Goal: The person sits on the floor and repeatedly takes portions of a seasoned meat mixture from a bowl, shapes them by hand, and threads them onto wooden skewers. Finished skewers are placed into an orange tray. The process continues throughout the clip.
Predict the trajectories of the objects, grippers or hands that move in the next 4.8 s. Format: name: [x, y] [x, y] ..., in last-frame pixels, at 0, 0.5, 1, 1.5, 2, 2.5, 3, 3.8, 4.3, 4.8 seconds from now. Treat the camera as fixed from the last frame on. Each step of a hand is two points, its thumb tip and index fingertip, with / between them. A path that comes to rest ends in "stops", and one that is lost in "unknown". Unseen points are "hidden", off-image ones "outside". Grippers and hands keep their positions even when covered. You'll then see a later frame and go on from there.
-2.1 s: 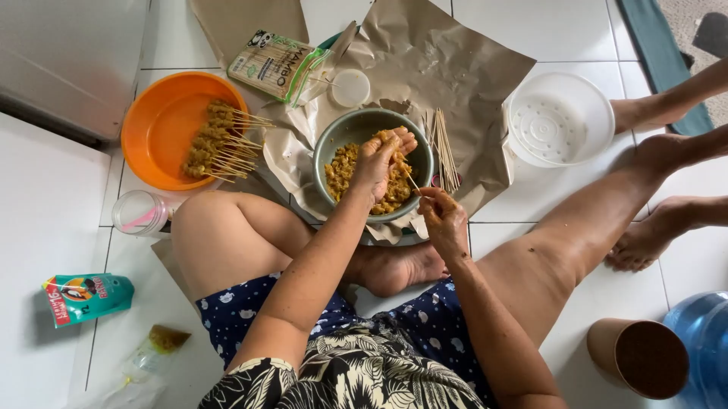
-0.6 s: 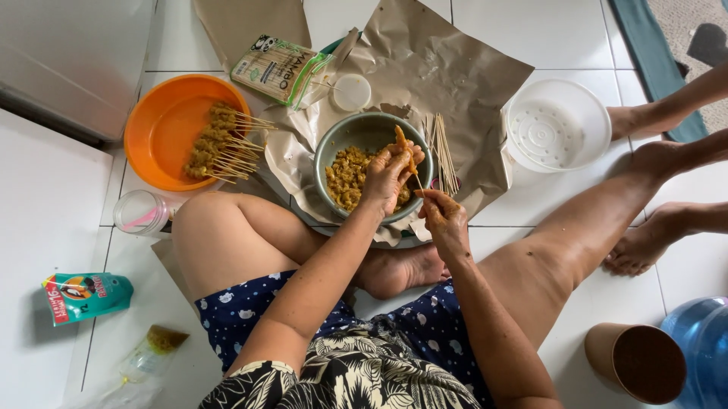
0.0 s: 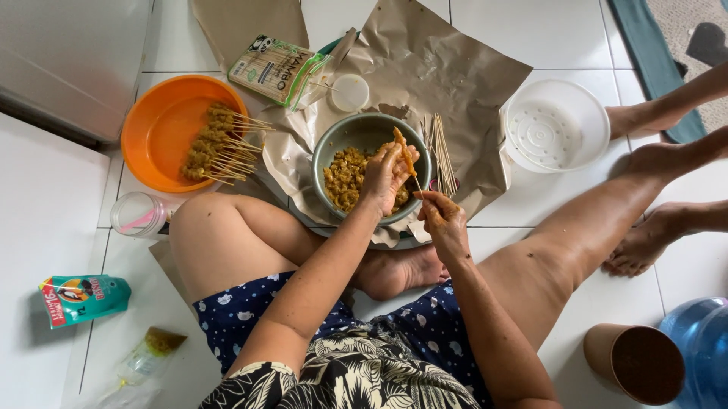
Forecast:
wooden skewer loaded with meat: [409, 162] [408, 171] [381, 163] [267, 136] [229, 119] [239, 113] stops
wooden skewer: hidden hidden hidden hidden hidden hidden hidden [443, 145] [446, 127] [462, 116]
left hand: [399, 144]/[404, 139] [390, 139]/[390, 134] [269, 131]/[279, 122] [115, 164]/[132, 144] [115, 173]/[131, 147] [126, 162]/[145, 145] [136, 166]/[161, 142] [336, 139]/[336, 133] [369, 167]/[373, 157] [352, 135]/[361, 135]
right hand: [427, 201]/[416, 195] [423, 203]/[413, 196] [396, 193]/[393, 190] [294, 154]/[287, 150] [247, 135]/[247, 133] [276, 138]/[269, 134] [474, 151]/[468, 149] [458, 164]/[461, 171] [463, 164]/[462, 167] [466, 167]/[465, 166]

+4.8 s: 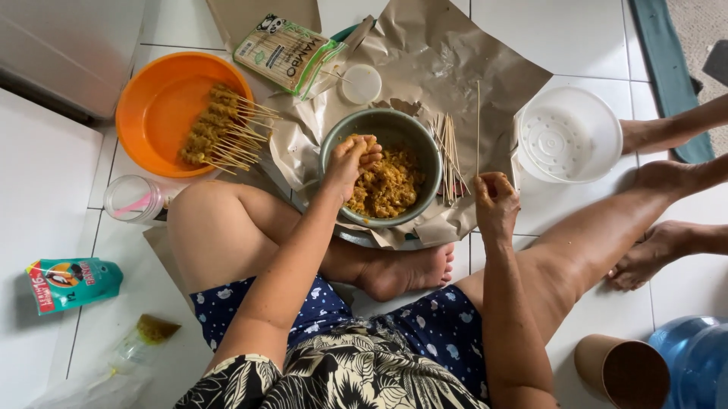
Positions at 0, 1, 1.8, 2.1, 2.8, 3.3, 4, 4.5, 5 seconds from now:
wooden skewer: [478, 127] [430, 155] [404, 167] stops
small round piece of seasoned meat: [362, 144] [360, 135] [365, 134] [370, 133] [373, 134] [376, 135] [379, 136] [383, 139] [387, 143]
left hand: [363, 138]/[372, 138] [365, 135]/[376, 129] [363, 134]/[368, 132] [368, 131]/[371, 128] [374, 132]/[378, 131] [379, 132]/[383, 134] [380, 133]/[385, 132] [385, 136]/[391, 135] [389, 139]/[395, 140]
right hand: [477, 180]/[475, 179] [440, 199]/[431, 186] [427, 207]/[421, 195] [425, 206]/[418, 192] stops

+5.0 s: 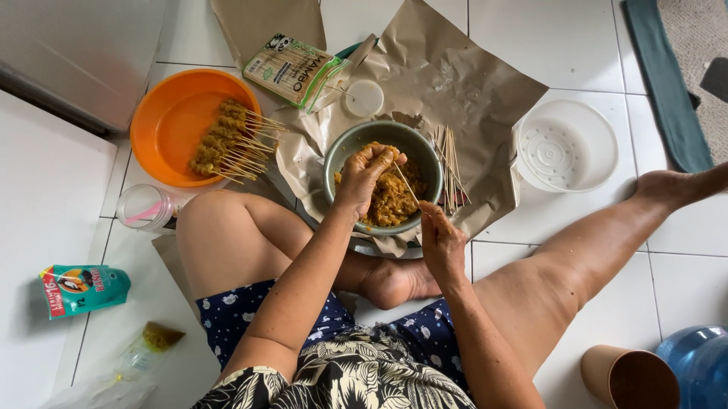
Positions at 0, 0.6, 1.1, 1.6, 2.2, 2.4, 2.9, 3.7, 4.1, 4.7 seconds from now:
wooden skewer: [404, 180] [405, 178] [411, 177] [413, 172] [418, 173] [418, 172] [420, 170] [460, 165] [456, 165] [454, 167]
small round piece of seasoned meat: [389, 155] [398, 160] [409, 168] [417, 176] [422, 180] [422, 179] [423, 180] [460, 173] [457, 173] [454, 175]
left hand: [391, 151]/[397, 152] [399, 157]/[404, 159] [410, 164]/[414, 167] [420, 172]/[424, 174] [426, 177]/[427, 179] [427, 178]/[429, 178] [411, 168]/[420, 165] [368, 170]/[374, 168] [378, 178]/[380, 174] [371, 172]/[375, 167]
right hand: [423, 217]/[417, 205] [424, 217]/[418, 204] [428, 215]/[422, 202] [430, 215]/[423, 200] [432, 212]/[428, 196] [432, 212]/[428, 196] [436, 211]/[430, 195] [464, 203]/[454, 195] stops

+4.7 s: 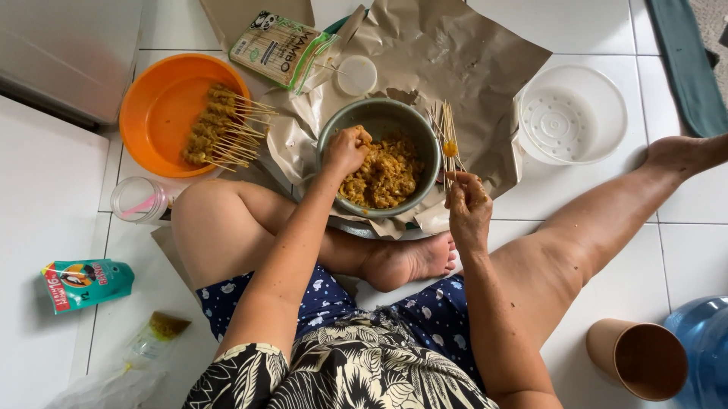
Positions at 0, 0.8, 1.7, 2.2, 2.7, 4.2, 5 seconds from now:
wooden skewer: [449, 141] [443, 141] [435, 142] [431, 145] stops
small round piece of seasoned meat: [449, 149] [444, 150] [436, 151] [432, 153] stops
left hand: [366, 151]/[370, 146] [380, 139]/[377, 138] [369, 120]/[384, 126] [384, 136]/[379, 149] [388, 165]/[383, 166] [380, 151]/[380, 148] [380, 152]/[380, 153]
right hand: [459, 183]/[448, 174] [452, 183]/[441, 175] [447, 184]/[436, 177] [443, 184]/[435, 178] [444, 185]/[435, 178] [441, 186]/[433, 180] [438, 183]/[433, 181]

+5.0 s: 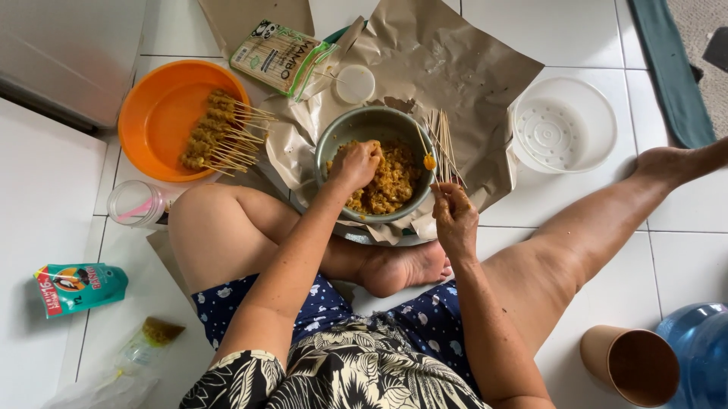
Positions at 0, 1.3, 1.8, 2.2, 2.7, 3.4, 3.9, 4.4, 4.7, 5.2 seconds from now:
wooden skewer: [427, 155] [426, 155] [425, 156] [423, 155] [422, 157] [411, 162] [401, 166] [404, 166] stops
small round piece of seasoned meat: [429, 162] [430, 163] [429, 164] [427, 164] [426, 165] [414, 169] stops
larger piece of seasoned meat: hidden [351, 140] [354, 139] [364, 139] [373, 135] [372, 131] [370, 127] [373, 126] [375, 127] [381, 129]
left hand: [379, 159]/[378, 160] [367, 165]/[366, 161] [364, 148]/[369, 148] [380, 148]/[374, 138] [379, 141]/[379, 139] [375, 129]/[374, 122] [376, 127]/[372, 118] [382, 128]/[379, 122] [386, 129]/[383, 122] [391, 131]/[389, 125]
right hand: [437, 189]/[431, 187] [438, 190]/[433, 188] [440, 194]/[432, 190] [439, 194]/[430, 190] [438, 196]/[430, 190] [430, 198]/[422, 194] stops

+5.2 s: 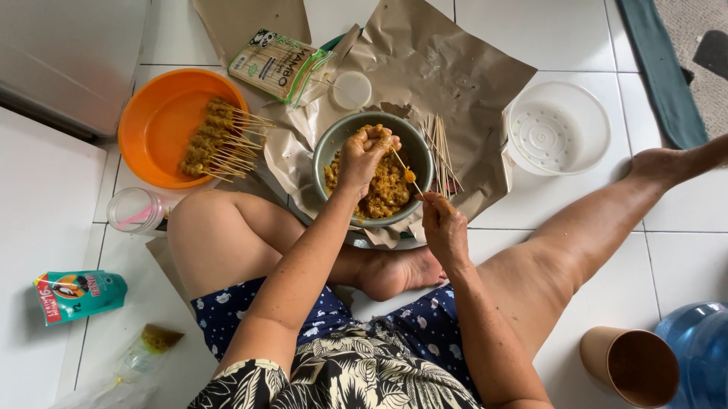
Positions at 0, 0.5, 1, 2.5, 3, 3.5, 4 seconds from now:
larger piece of seasoned meat: [379, 135] [384, 136] [389, 138] [394, 140] [400, 142] [406, 145] [411, 151]
left hand: [389, 137]/[387, 131] [396, 138]/[395, 133] [402, 141]/[401, 135] [392, 133]/[403, 141] [402, 139]/[409, 147] [407, 143]/[416, 152] [410, 146]/[421, 154]

